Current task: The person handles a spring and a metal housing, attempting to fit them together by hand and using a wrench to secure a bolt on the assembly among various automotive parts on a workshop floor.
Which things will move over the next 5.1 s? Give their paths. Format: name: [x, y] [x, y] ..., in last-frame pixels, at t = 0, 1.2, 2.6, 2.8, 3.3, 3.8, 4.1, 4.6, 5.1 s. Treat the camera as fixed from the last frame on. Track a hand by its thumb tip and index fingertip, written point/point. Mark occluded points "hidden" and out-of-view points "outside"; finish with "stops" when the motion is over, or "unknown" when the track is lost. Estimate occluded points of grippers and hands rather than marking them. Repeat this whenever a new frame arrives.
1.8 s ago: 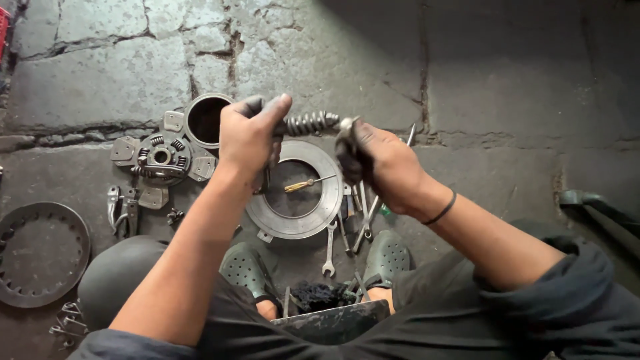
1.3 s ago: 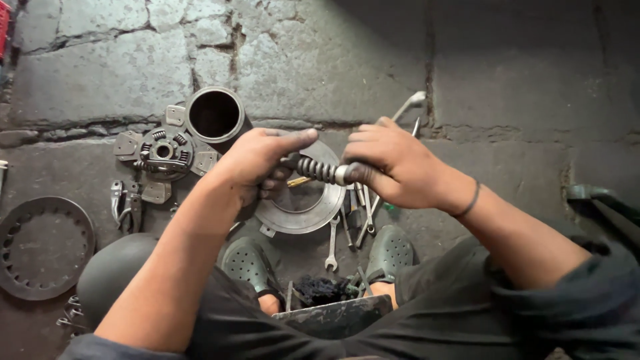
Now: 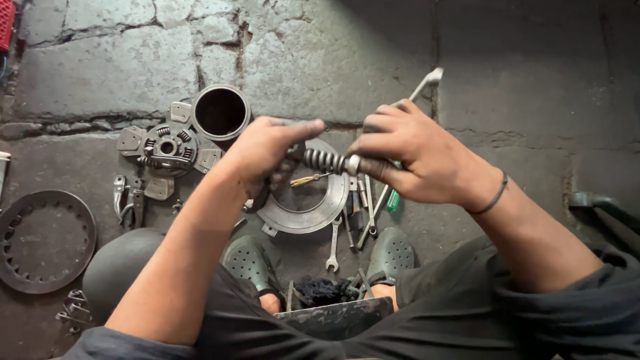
metal lever with coil spring and bolt: [308, 159] [315, 128] [311, 153] [301, 126] [302, 128] [312, 161] [310, 152] [289, 149] [274, 170]
long silver ring wrench: [394, 119] [380, 189] [382, 151] [361, 181] [387, 147] [392, 138] [383, 146] [428, 102] [343, 162]
left hand: [319, 127]/[305, 150] [314, 108]/[304, 135] [315, 129]/[302, 148] [292, 91]/[283, 122] [296, 99]/[290, 123] [315, 134]/[311, 147] [308, 124]/[302, 141] [299, 122]/[284, 143] [251, 102]/[255, 116]
right hand: [358, 172]/[353, 159] [339, 162]/[335, 178] [360, 145]/[353, 161] [357, 119]/[354, 153] [377, 107]/[369, 147] [361, 126]/[377, 152] [359, 113]/[372, 147] [457, 68]/[413, 112] [314, 183]/[318, 172]

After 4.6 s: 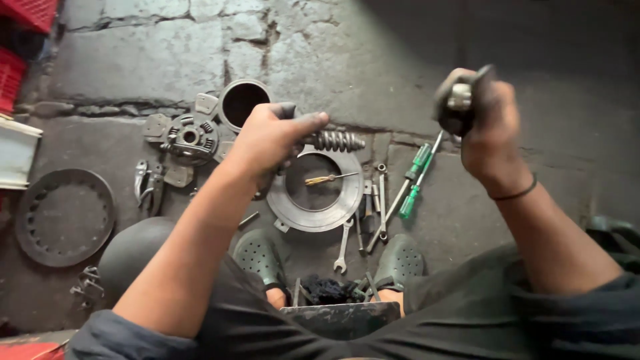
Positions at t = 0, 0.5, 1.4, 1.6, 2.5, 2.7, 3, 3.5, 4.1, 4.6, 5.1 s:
metal lever with coil spring and bolt: [318, 141] [303, 158] [324, 137] [332, 132] [151, 134] [181, 166] [188, 149] [206, 135] stops
long silver ring wrench: [456, 105] [363, 161] [381, 153] [397, 138] [369, 169] [363, 167] [354, 170] [340, 193] [342, 209] [378, 218] [400, 229]
left hand: [323, 118]/[307, 137] [276, 96]/[278, 110] [309, 111]/[297, 108] [317, 118]/[317, 115] [143, 97]/[129, 108] [145, 139]/[148, 154] [163, 127]/[149, 150] [157, 144]/[153, 155] [227, 237]/[206, 237] [157, 258]/[154, 266] [161, 263]/[146, 271]
right hand: [488, 73]/[439, 115] [333, 178]/[337, 169] [361, 149]/[350, 162] [380, 134]/[368, 146] [346, 169]/[352, 167] [342, 169]/[348, 167] [334, 172]/[339, 170] [321, 200]/[329, 193] [331, 215]/[328, 206] [373, 224]/[349, 209] [352, 233]/[342, 225]

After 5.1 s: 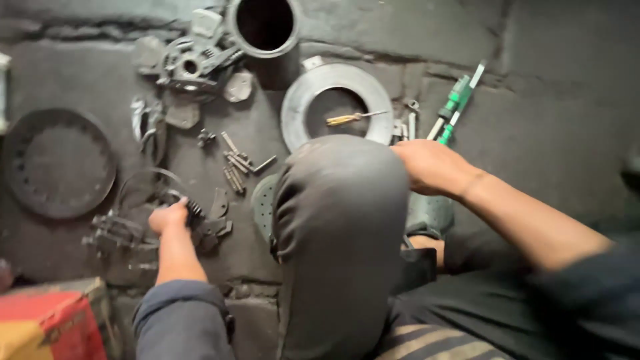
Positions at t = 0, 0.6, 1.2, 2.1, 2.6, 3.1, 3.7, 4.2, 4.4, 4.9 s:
metal lever with coil spring and bolt: [187, 206] [154, 189] [19, 177] outside [471, 69] [438, 93] [435, 97] [430, 117] [430, 112] [456, 143]
long silver ring wrench: [458, 171] [463, 182] [463, 182] [463, 182] [463, 182] [463, 182] [451, 179] [459, 118] [542, 97] [617, 66]
left hand: [182, 196]/[167, 203] [151, 198]/[138, 202] outside outside [404, 63]/[421, 95] [433, 91]/[426, 99] [430, 111]/[421, 116] [444, 126]/[429, 113] [438, 124]/[418, 107] [434, 175]/[432, 168]
right hand: [400, 173]/[388, 164] [413, 164]/[415, 157] [396, 182]/[386, 172] [412, 51]/[382, 58] [547, 22]/[503, 104] [466, 67]/[457, 113] [430, 190]/[421, 176] [434, 68]/[437, 67] [507, 30]/[500, 33] [522, 127]/[523, 117]

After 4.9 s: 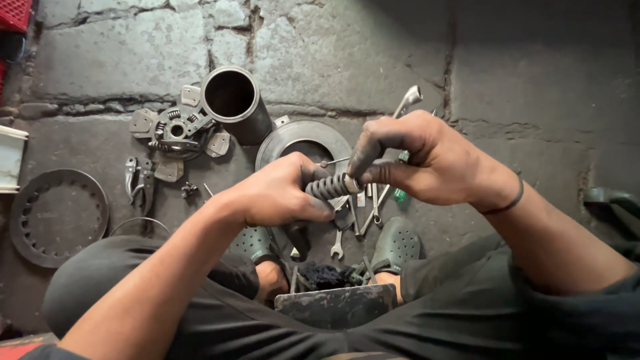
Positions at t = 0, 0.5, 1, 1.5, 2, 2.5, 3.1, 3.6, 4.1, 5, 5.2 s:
metal lever with coil spring and bolt: [314, 192] [305, 152] [300, 163] [305, 182] [303, 183] [304, 142] [306, 189] [304, 149] [313, 186] [312, 166] [306, 161]
long silver ring wrench: [385, 135] [375, 192] [379, 144] [379, 157] [362, 187] [377, 192] [377, 170] [376, 214] [393, 127] [374, 162] [374, 183]
left hand: [327, 217]/[330, 211] [308, 153]/[296, 150] [316, 177]/[312, 166] [324, 205]/[322, 194] [313, 200]/[312, 189] [309, 145]/[298, 136] [316, 219]/[315, 210] [314, 150]/[297, 145] [317, 211]/[318, 197] [324, 172]/[316, 162] [320, 172]/[314, 158]
right hand: [364, 176]/[360, 169] [350, 129]/[346, 142] [351, 149]/[345, 151] [352, 176]/[356, 178] [348, 174]/[343, 189] [357, 122]/[361, 158] [352, 174]/[353, 190] [358, 133]/[357, 167] [367, 174]/[359, 167] [355, 130]/[350, 160] [346, 138]/[342, 162]

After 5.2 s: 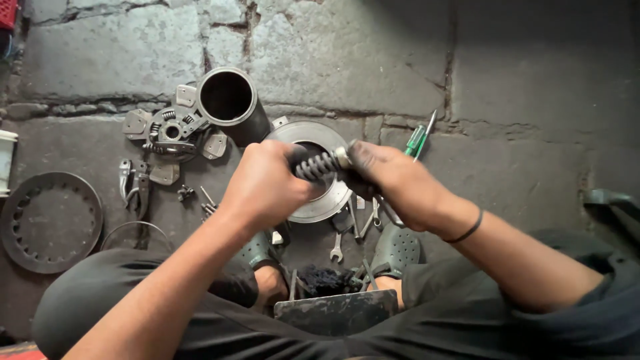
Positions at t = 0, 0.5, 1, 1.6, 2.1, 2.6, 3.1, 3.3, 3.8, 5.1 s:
metal lever with coil spring and bolt: [305, 171] [300, 172] [312, 162] [310, 162] [310, 150] [305, 167] [298, 152] [299, 147] [294, 140] [304, 155]
long silver ring wrench: [376, 196] [384, 192] [376, 184] [391, 239] [391, 231] [394, 155] [382, 196] [356, 222] [381, 212] [369, 236]
left hand: [320, 183]/[314, 167] [324, 158]/[324, 168] [313, 142]/[308, 172] [316, 140]/[283, 162] [302, 123]/[274, 150] [303, 147]/[311, 160] [286, 127]/[287, 153] [289, 116]/[269, 141] [280, 110]/[263, 141] [303, 129]/[274, 151]
right hand: [347, 148]/[342, 171] [345, 146]/[340, 157] [347, 148]/[355, 156] [355, 133]/[349, 180] [366, 127]/[360, 170] [343, 176]/[357, 154] [339, 157]/[344, 156] [349, 138]/[341, 176] [368, 120]/[356, 161] [355, 130]/[352, 177]

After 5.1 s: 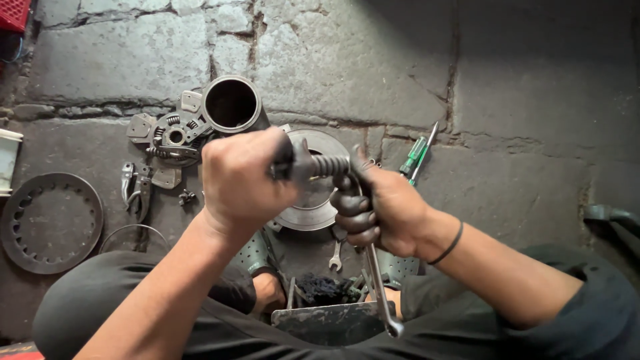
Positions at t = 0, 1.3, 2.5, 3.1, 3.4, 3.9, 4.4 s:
metal lever with coil spring and bolt: [308, 166] [302, 159] [314, 188] [305, 167] [312, 167] [305, 159] [316, 182]
long silver ring wrench: [371, 248] [358, 233] [401, 161] [361, 226] [362, 243] [377, 192] [422, 152]
left hand: [307, 141]/[279, 162] [284, 129]/[270, 158] [316, 169]/[308, 196] [291, 136]/[277, 165] [308, 139]/[279, 164] [291, 130]/[274, 159] [316, 162]/[326, 174]
right hand: [359, 142]/[355, 188] [355, 130]/[341, 178] [365, 167]/[373, 169] [361, 140]/[356, 185] [352, 151]/[368, 190] [378, 135]/[379, 180] [383, 152]/[391, 162]

